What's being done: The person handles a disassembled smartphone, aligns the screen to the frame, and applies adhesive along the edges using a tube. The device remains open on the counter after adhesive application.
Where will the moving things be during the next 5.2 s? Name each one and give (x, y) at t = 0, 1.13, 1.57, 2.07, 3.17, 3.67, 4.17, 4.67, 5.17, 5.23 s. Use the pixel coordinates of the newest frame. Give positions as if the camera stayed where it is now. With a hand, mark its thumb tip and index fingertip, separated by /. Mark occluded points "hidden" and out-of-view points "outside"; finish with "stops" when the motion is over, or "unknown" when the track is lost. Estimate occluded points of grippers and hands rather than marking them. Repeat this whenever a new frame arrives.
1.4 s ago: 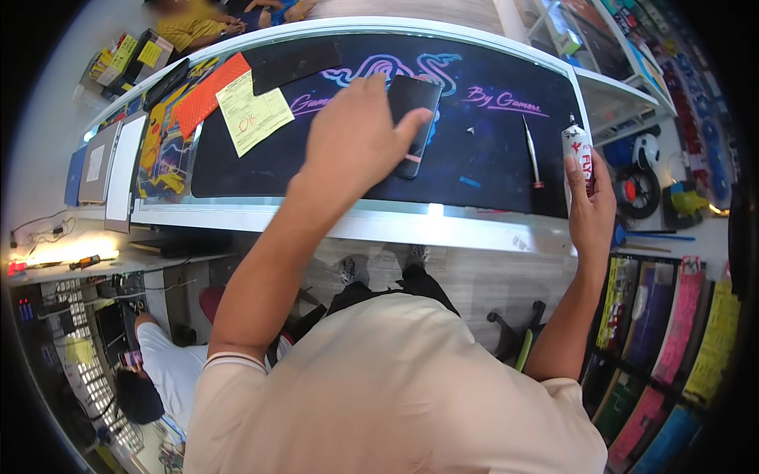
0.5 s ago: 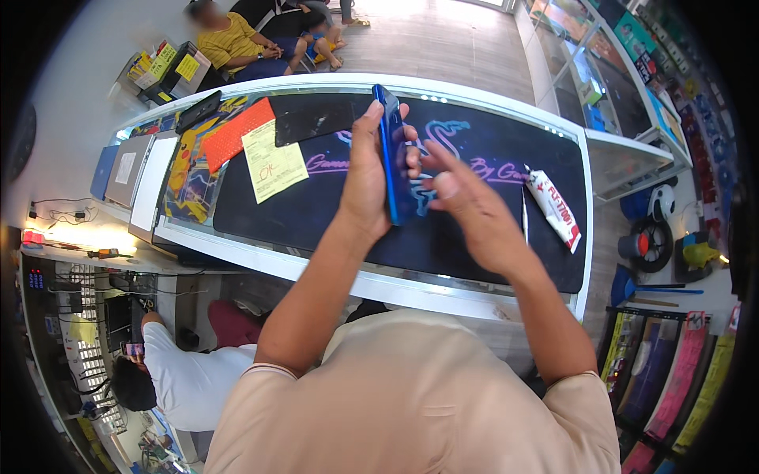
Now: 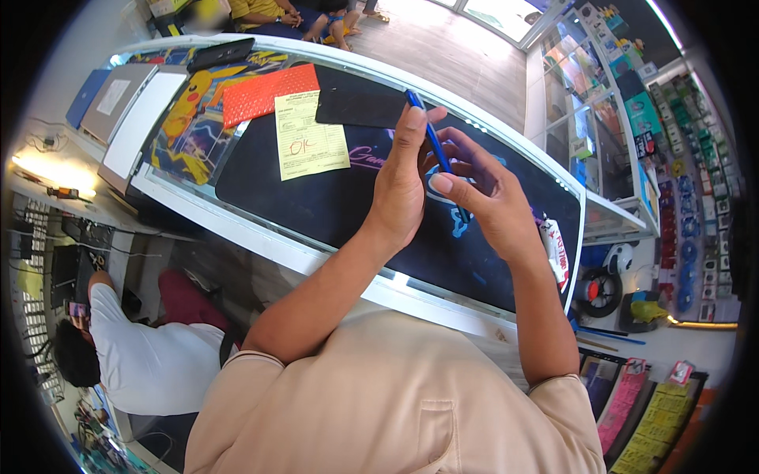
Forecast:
blue smartphone body: (436, 149) (440, 167) (439, 164) (446, 169) (465, 186) (489, 195) (504, 223) (499, 217) (499, 224) (499, 225)
black phone screen panel: (439, 148) (437, 166) (437, 163) (443, 168) (449, 186) (467, 193) (491, 232) (481, 215) (479, 221) (477, 221)
left hand: (405, 111)/(429, 106) (432, 153)/(412, 110) (431, 151)/(413, 108) (439, 161)/(416, 122) (458, 206)/(453, 161) (470, 215)/(476, 175) (494, 247)/(508, 217) (485, 257)/(495, 171) (486, 259)/(508, 191) (487, 259)/(508, 191)
right hand: (435, 178)/(445, 137) (444, 211)/(446, 160) (443, 209)/(446, 159) (446, 213)/(446, 161) (451, 245)/(445, 169) (458, 253)/(449, 181) (484, 271)/(471, 183) stops

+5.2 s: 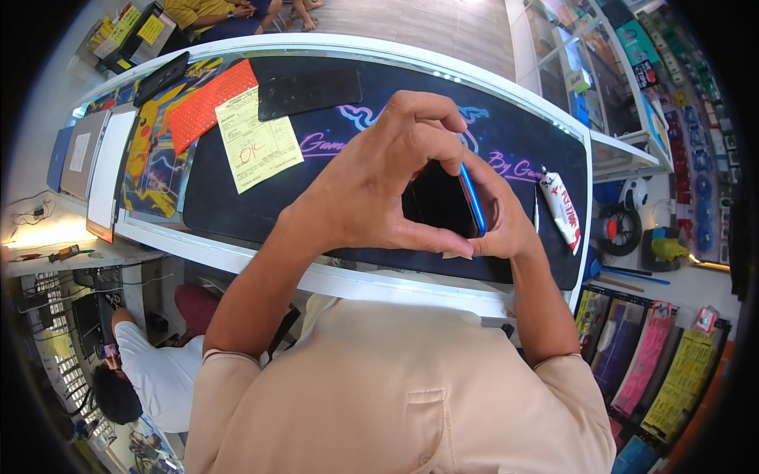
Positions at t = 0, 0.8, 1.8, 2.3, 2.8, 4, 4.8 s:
blue smartphone body: (468, 203) (479, 205) (466, 201) (466, 204) (483, 214) (486, 213) (480, 186)
black phone screen panel: (440, 201) (450, 204) (443, 203) (438, 208) (458, 219) (459, 221) (456, 209)
left hand: (459, 248)/(464, 165) (464, 251)/(479, 167) (457, 239)/(482, 155) (449, 242)/(483, 161) (463, 241)/(496, 171) (462, 243)/(494, 172) (465, 251)/(475, 148)
right hand: (453, 262)/(429, 150) (458, 264)/(439, 151) (447, 253)/(439, 145) (442, 256)/(441, 150) (502, 255)/(498, 220) (498, 251)/(502, 228) (489, 219)/(493, 203)

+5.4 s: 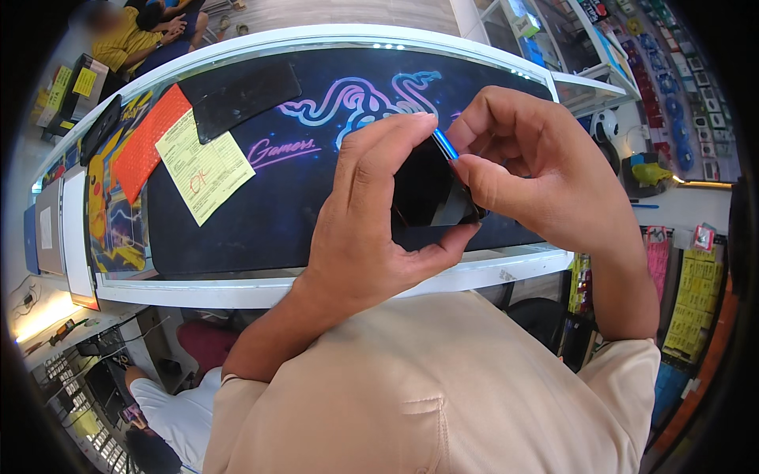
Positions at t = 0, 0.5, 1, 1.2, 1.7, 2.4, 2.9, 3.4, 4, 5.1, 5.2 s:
blue smartphone body: (449, 154) (450, 148) (452, 145) (453, 147) (460, 170) (470, 173) (468, 169) (448, 168) (420, 180) (388, 196) (388, 196)
black phone screen panel: (428, 192) (433, 189) (433, 186) (434, 187) (431, 183) (434, 183) (430, 183) (424, 175) (418, 177) (381, 161) (372, 164)
white and red adhesive tube: (554, 161) (554, 161) (554, 161) (554, 161) (554, 161) (554, 161) (554, 161) (554, 161) (554, 161) (573, 177) (571, 175)
left hand: (449, 224)/(433, 115) (459, 222)/(437, 110) (454, 222)/(427, 109) (455, 225)/(431, 114) (451, 221)/(424, 112) (455, 220)/(423, 112) (453, 216)/(424, 112) (425, 209)/(428, 127) (419, 205)/(423, 135) (388, 216)/(386, 96) (382, 222)/(368, 92)
right hand: (456, 174)/(462, 159) (450, 161)/(447, 138) (457, 157)/(443, 130) (462, 161)/(445, 136) (445, 140)/(438, 128) (450, 139)/(446, 133) (431, 126)/(437, 141) (453, 129)/(422, 144) (523, 166)/(498, 150) (546, 170)/(553, 154) (551, 159)/(555, 143)

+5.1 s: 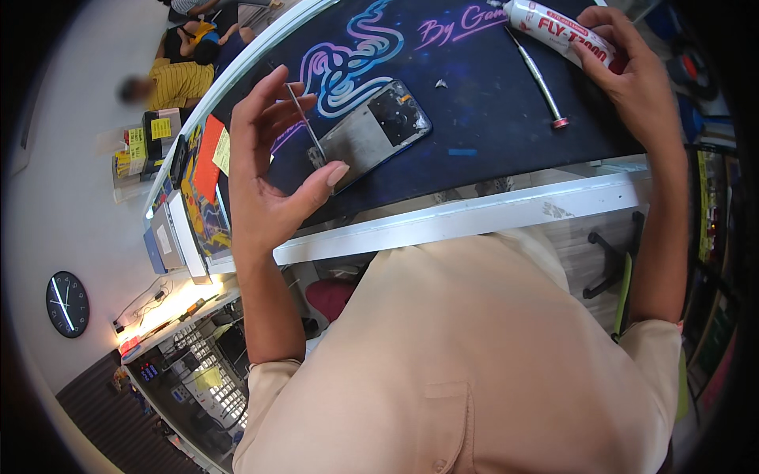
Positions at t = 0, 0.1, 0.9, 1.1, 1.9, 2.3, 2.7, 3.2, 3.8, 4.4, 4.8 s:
black phone screen panel: (306, 123) (297, 130) (303, 135) (303, 135) (283, 137) stops
white and red adhesive tube: (562, 33) (559, 32) hidden hidden (311, 91) (317, 96) (327, 100) (328, 99) (325, 103) stops
left hand: (345, 166)/(280, 71) (337, 174)/(264, 80) (349, 167)/(270, 79) (348, 165)/(270, 78) (333, 173)/(242, 92) (326, 168)/(242, 90) (322, 161)/(241, 87) (314, 162)/(234, 88) (312, 162)/(233, 89) (314, 158)/(236, 87) (322, 166)/(237, 88)
right hand: (577, 49)/(581, 26) (573, 31)/(577, 11) unknown

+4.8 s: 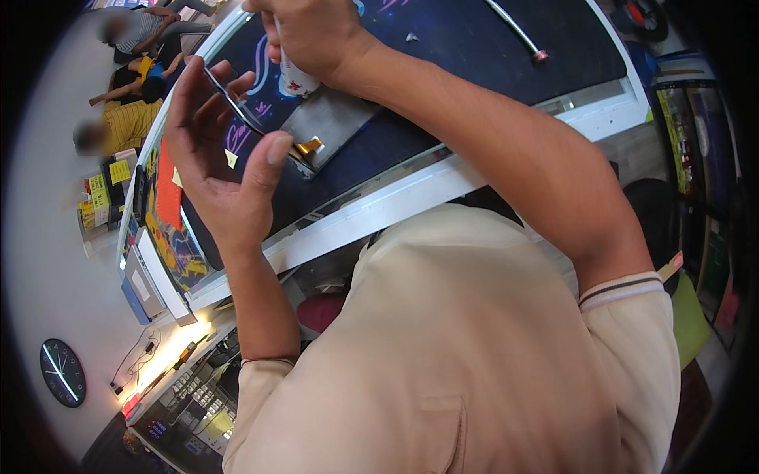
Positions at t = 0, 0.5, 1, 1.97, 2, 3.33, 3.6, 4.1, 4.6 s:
black phone screen panel: (240, 107) (259, 104) (251, 108) (255, 101) (255, 102) hidden (260, 103) stops
white and red adhesive tube: (292, 65) (301, 51) (290, 62) (310, 48) (310, 48) (324, 35) (333, 30) (346, 23) (345, 23)
left hand: (295, 132)/(190, 68) (317, 143)/(202, 68) (313, 140)/(197, 71) (310, 139)/(207, 67) (311, 138)/(208, 67) unknown
right hand: (257, 9)/(264, 19) (266, 7)/(264, 23) (260, 9)/(260, 19) outside outside/(279, 0) outside outside outside outside

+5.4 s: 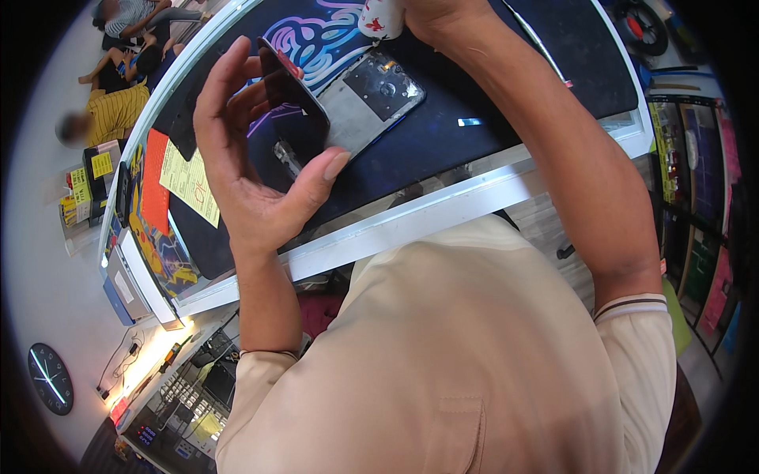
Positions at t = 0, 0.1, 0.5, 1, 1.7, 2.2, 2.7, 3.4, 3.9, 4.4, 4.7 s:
black phone screen panel: (287, 114) (287, 114) (294, 108) (311, 107) (312, 105) (313, 105) (312, 103) (314, 99) (310, 108) stops
white and red adhesive tube: (382, 15) (381, 15) (391, 8) outside outside outside outside (456, 57) (416, 65) (425, 57) (431, 52)
left hand: (348, 152)/(234, 49) (348, 152)/(235, 49) (356, 151)/(242, 43) (357, 154)/(251, 42) (361, 152)/(252, 41) (359, 153)/(254, 40) (358, 153)/(253, 39) (359, 146)/(246, 40) (379, 148)/(236, 38) (369, 149)/(236, 37) (374, 151)/(240, 44)
right hand: outside outside outside outside outside outside outside outside/(478, 6) outside/(418, 16) outside/(422, 9) outside/(432, 1)

